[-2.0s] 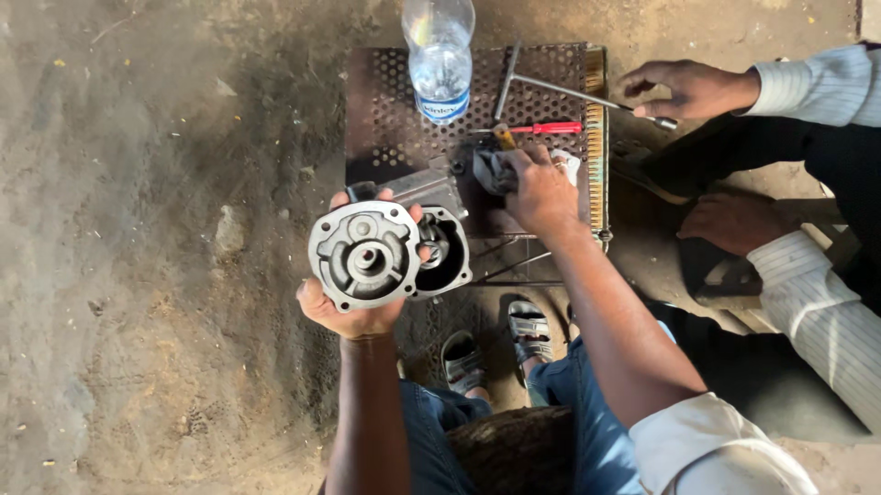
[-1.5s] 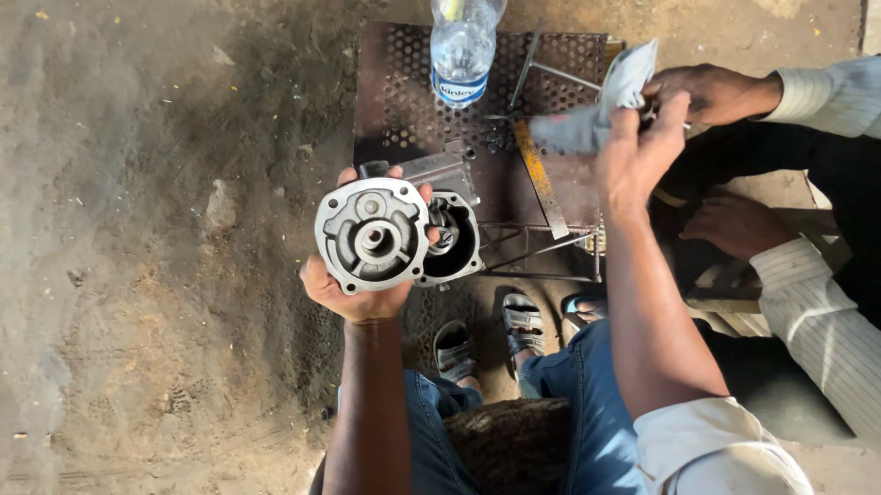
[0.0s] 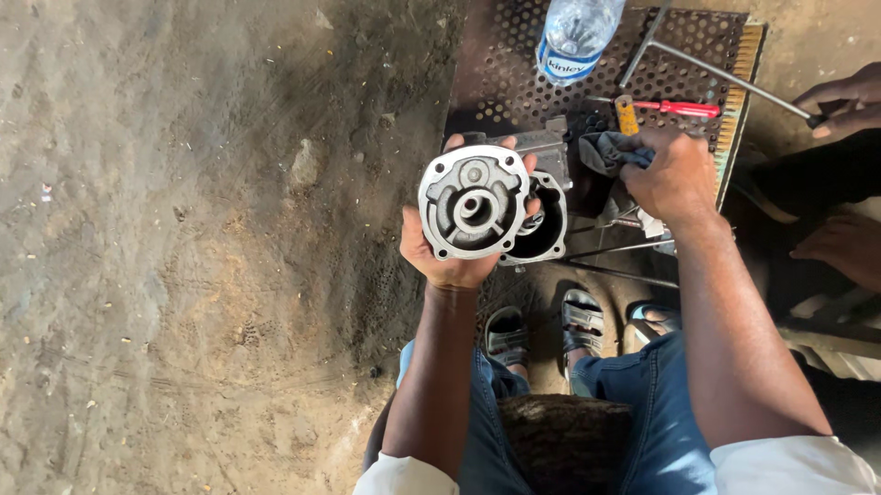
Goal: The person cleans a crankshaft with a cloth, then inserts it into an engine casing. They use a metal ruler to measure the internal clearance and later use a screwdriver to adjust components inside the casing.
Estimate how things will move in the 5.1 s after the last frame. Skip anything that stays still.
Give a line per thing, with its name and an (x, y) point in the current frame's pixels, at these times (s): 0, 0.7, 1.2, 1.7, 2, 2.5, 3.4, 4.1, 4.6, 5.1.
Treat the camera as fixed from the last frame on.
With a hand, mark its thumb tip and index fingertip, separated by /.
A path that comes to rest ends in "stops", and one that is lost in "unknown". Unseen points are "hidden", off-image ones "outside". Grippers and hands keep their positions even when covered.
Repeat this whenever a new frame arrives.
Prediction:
round metal casing cover: (474, 203) (476, 204) (472, 203) (485, 198) (482, 194) (482, 190) (513, 184) (717, 108) (660, 134) (643, 148)
stained white cloth: (619, 168) (618, 185) (605, 179) (636, 173) (636, 173) (636, 173) (636, 173) (636, 173) (683, 197) (538, 247)
red-handled screwdriver: (665, 106) (665, 106) (665, 106) (665, 106) (665, 106) (653, 116) (629, 126) (865, 49) (741, 73) (714, 93)
left hand: (400, 206)/(462, 145) (396, 207)/(480, 145) (382, 200)/(471, 150) (391, 199)/(486, 146) (387, 196)/(470, 142) (392, 196)/(476, 138) (440, 184)/(495, 128) (647, 184)/(618, 135) (620, 239)/(635, 201) (490, 232)/(479, 225)
right hand: (629, 170)/(625, 143) (605, 188)/(605, 154) (612, 167)/(616, 156) (673, 107)/(684, 87) (696, 98)/(709, 77) (653, 147)/(669, 124) (584, 153)/(578, 141) (797, 71)/(810, 91) (696, 107)/(704, 128) (682, 121)/(689, 134)

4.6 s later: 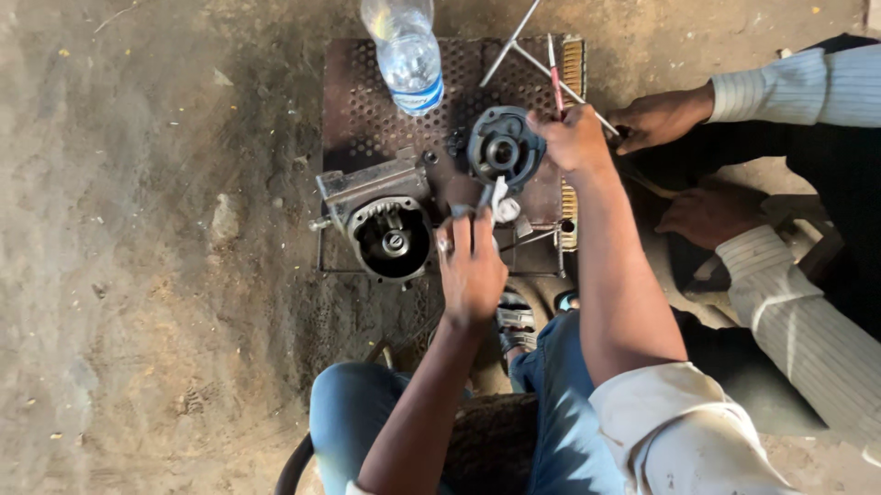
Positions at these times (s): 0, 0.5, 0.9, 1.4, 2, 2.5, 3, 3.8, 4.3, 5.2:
round metal casing cover: (505, 148) (497, 164) (506, 155) (464, 250) stops
stained white cloth: (493, 209) (337, 287) (229, 348) (246, 407) (360, 432) outside (312, 492) outside outside outside
red-handled screwdriver: (556, 85) (542, 106) (547, 106) (419, 309) (519, 309) (364, 402) (356, 396) outside outside (404, 438)
left hand: (486, 250)/(484, 215) (330, 276)/(323, 271) (218, 316)/(231, 299) (231, 318)/(241, 316) (275, 323)/(275, 311) (320, 359)/(335, 327) (381, 340)/(387, 320) (356, 415)/(371, 412) (306, 400)/(320, 395) (395, 403)/(390, 409)
right hand: (530, 120)/(546, 136) (524, 133)/(537, 142) (533, 134)/(551, 135) (379, 340)/(386, 308) (474, 304)/(458, 283) (313, 443)/(313, 436) (362, 397)/(341, 373) outside outside/(380, 490) (410, 462)/(398, 445)

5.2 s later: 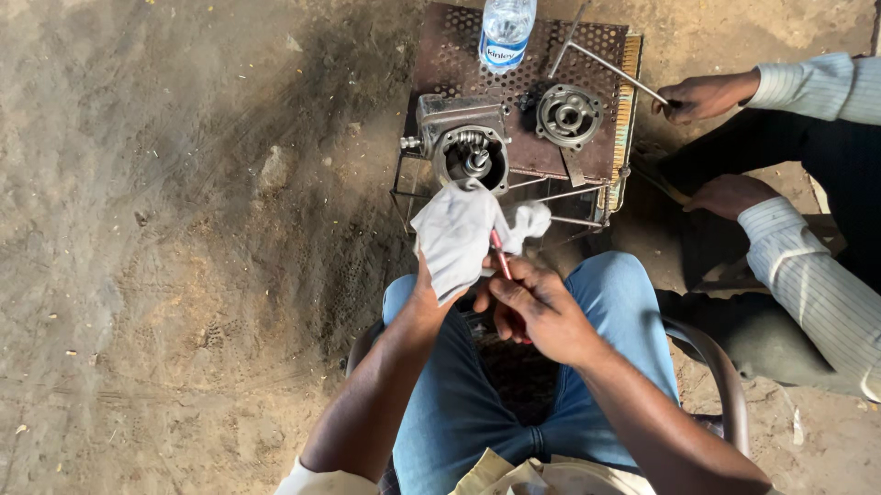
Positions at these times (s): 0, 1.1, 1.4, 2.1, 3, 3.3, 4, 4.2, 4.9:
stained white cloth: (465, 231) (439, 218) (470, 221) (468, 229) (445, 217) (441, 216) (525, 240) (526, 249) (523, 263)
red-handled screwdriver: (501, 258) (524, 260) (514, 274) (516, 252) (498, 259) (488, 268) (571, 227) (574, 220) (554, 222)
left hand: (504, 219)/(496, 227) (474, 209)/(471, 213) (491, 217)/(492, 221) (495, 215)/(497, 222) (475, 197)/(470, 199) (472, 197)/(465, 203) (542, 282)/(537, 248) (535, 286)/(540, 245) (519, 273)/(535, 231)
right hand: (501, 284)/(486, 278) (526, 279)/(500, 262) (516, 286)/(485, 276) (524, 269)/(522, 258) (513, 278)/(505, 272) (504, 290)/(495, 282) (553, 246)/(549, 246) (560, 237)/(548, 248) (531, 253)/(531, 257)

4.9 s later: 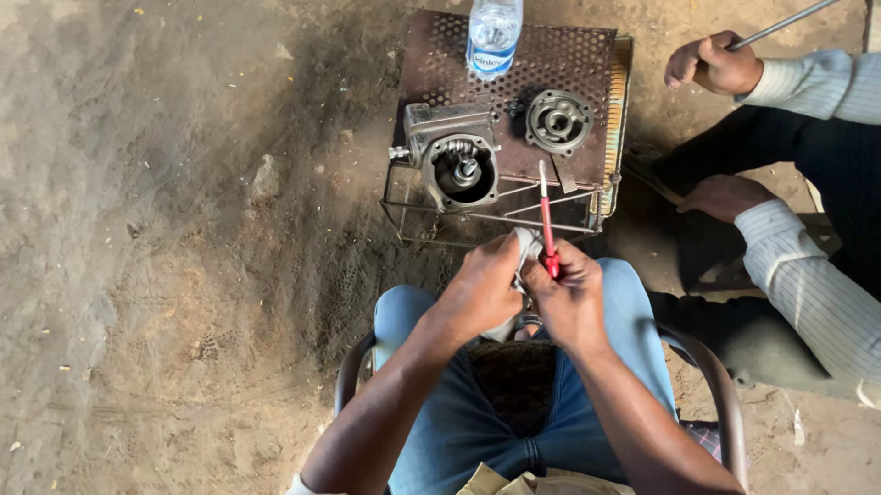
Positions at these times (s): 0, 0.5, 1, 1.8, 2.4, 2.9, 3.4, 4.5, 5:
round metal casing cover: (557, 122) (557, 122) (557, 122) (557, 122) (557, 113) (481, 227) (478, 228) (476, 222) (479, 240)
stained white cloth: (518, 272) (494, 256) (552, 236) (581, 256) (611, 222) (578, 211) (535, 183) (546, 177) (546, 177)
red-handled screwdriver: (548, 230) (575, 258) (624, 186) (608, 180) (672, 150) (622, 146) (536, 151) (539, 169) (517, 194)
left hand: (514, 282)/(529, 240) (508, 251)/(511, 241) (567, 289)/(575, 231) (529, 176)/(580, 101) (543, 163)/(571, 67) (496, 273)/(477, 164) (502, 271)/(471, 166) (425, 193)/(502, 192) (408, 196)/(467, 213)
right hand: (525, 262)/(526, 266) (546, 274)/(573, 233) (582, 203)/(577, 215) (584, 201)/(574, 210) (637, 169)/(627, 184) (597, 169)/(605, 179) (532, 171)/(544, 150) (528, 197)/(514, 190) (514, 229)/(514, 222)

